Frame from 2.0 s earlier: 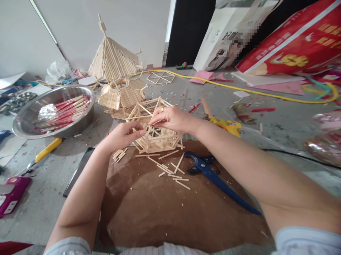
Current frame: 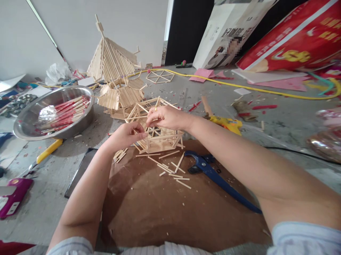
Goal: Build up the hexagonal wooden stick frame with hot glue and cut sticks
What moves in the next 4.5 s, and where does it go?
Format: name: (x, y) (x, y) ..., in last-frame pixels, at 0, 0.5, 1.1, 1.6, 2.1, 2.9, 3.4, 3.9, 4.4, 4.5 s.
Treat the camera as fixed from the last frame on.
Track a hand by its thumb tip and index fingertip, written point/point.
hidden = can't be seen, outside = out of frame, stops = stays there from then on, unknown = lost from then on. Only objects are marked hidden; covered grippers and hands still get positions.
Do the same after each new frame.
left hand: (147, 135)/(143, 136) (148, 135)/(142, 135) (148, 136)/(143, 136) (148, 136)/(143, 136) (149, 131)/(142, 140) (151, 132)/(141, 142) (151, 132)/(141, 141) (137, 128)/(135, 132) (137, 134)/(134, 135) (130, 135)/(129, 135)
right hand: (148, 127)/(147, 129) (148, 127)/(147, 129) (148, 128)/(147, 129) (149, 127)/(147, 128) (149, 127)/(146, 129) (148, 127)/(146, 129) (148, 126)/(146, 128) (166, 113)/(154, 111) (159, 116)/(162, 118) (161, 118)/(164, 120)

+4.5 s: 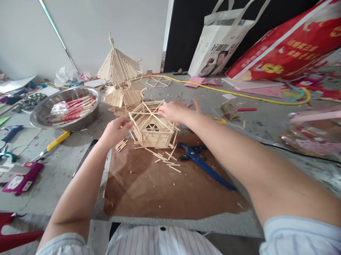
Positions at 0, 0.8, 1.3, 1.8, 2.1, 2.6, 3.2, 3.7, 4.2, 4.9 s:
hexagonal wooden stick frame: (153, 125) (159, 126) (159, 128) (161, 123) (160, 124) (160, 126) (160, 128) stops
left hand: (132, 123)/(131, 125) (158, 165)/(156, 153) (156, 166)/(156, 161) (170, 169)/(166, 154) (170, 167)/(167, 154) (166, 168)/(167, 160) (159, 170)/(161, 169) (130, 142)/(130, 141) (128, 135)/(128, 133) (139, 122)/(140, 124)
right hand: (158, 113)/(161, 116) (165, 113)/(166, 115) (164, 114)/(165, 117) (164, 110)/(166, 112) (165, 110)/(166, 113) (165, 114)/(166, 116) (166, 118)/(168, 119) (166, 120)/(167, 120) (165, 120)/(160, 120) (150, 120)/(149, 120)

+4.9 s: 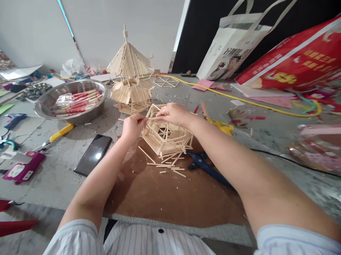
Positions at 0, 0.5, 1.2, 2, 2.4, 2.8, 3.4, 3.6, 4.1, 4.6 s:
yellow hot glue gun: (223, 127) (223, 127) (223, 127) (225, 130) (224, 130) (233, 122) (233, 115) (206, 127) (193, 131) (192, 131)
short wooden stick: hidden hidden hidden hidden (134, 124) (153, 126) (154, 126) (155, 128) (155, 131) (155, 131)
left hand: (146, 120)/(146, 121) (133, 120)/(132, 121) (125, 144)/(123, 146) (126, 145)/(127, 144) (133, 131)/(134, 128) (153, 126)/(151, 126) (157, 125)/(151, 126) stops
right hand: (157, 118)/(155, 119) (167, 118)/(163, 117) (166, 139)/(172, 141) (222, 135)/(230, 139) (219, 135)/(229, 138) (222, 131)/(229, 131) (221, 129)/(216, 125) (203, 138)/(198, 140) (194, 138)/(192, 146) (194, 138)/(192, 145)

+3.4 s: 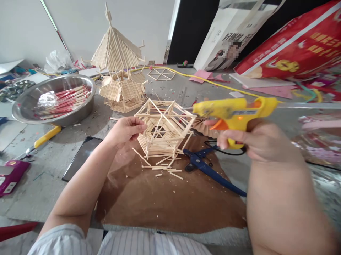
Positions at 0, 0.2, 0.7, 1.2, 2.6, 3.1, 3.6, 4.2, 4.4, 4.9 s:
yellow hot glue gun: (235, 114) (204, 129) (188, 134) (188, 133) (191, 128) (192, 127) (192, 126) (192, 126) (192, 126) (237, 107)
right hand: (221, 131)/(215, 126) (200, 143)/(195, 143) (190, 143)/(188, 149) (190, 142)/(188, 148) (192, 137)/(191, 141) (192, 135)/(191, 139) (192, 134)/(191, 138) (192, 134)/(191, 137) (192, 134)/(192, 137) (232, 115)/(218, 117)

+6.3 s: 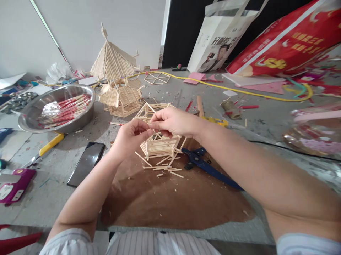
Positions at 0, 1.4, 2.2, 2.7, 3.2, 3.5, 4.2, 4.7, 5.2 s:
short wooden stick: (153, 130) (149, 137) (150, 137) (150, 137) (150, 137) (150, 136) (151, 136) (151, 136) hidden
left hand: (153, 133)/(146, 133) (150, 144)/(142, 140) (149, 143)/(144, 139) (149, 143)/(144, 140) (147, 145)/(144, 141) (149, 144)/(146, 137) (151, 142)/(148, 140) (150, 143)/(148, 141) (151, 145)/(148, 136)
right hand: (144, 128)/(154, 129) (151, 131)/(155, 132) (151, 132)/(154, 131) (151, 131)/(153, 132) (152, 130)/(154, 131) (152, 129)/(153, 132) (153, 130)/(154, 133) (152, 131)/(154, 133) (159, 117)/(158, 120)

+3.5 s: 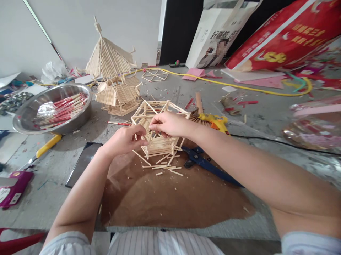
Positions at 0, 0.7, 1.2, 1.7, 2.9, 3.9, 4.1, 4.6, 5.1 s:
left hand: (148, 143)/(144, 136) (149, 142)/(146, 139) (148, 142)/(146, 140) (149, 144)/(147, 135) (133, 132)/(128, 120) (132, 124)/(132, 122) (133, 121)/(133, 122) (134, 122)/(133, 126) (123, 116)/(125, 114)
right hand: (150, 128)/(152, 131) (151, 129)/(152, 131) (150, 129)/(152, 132) (157, 115)/(156, 118) (167, 137)/(167, 137) (164, 141)/(162, 139) stops

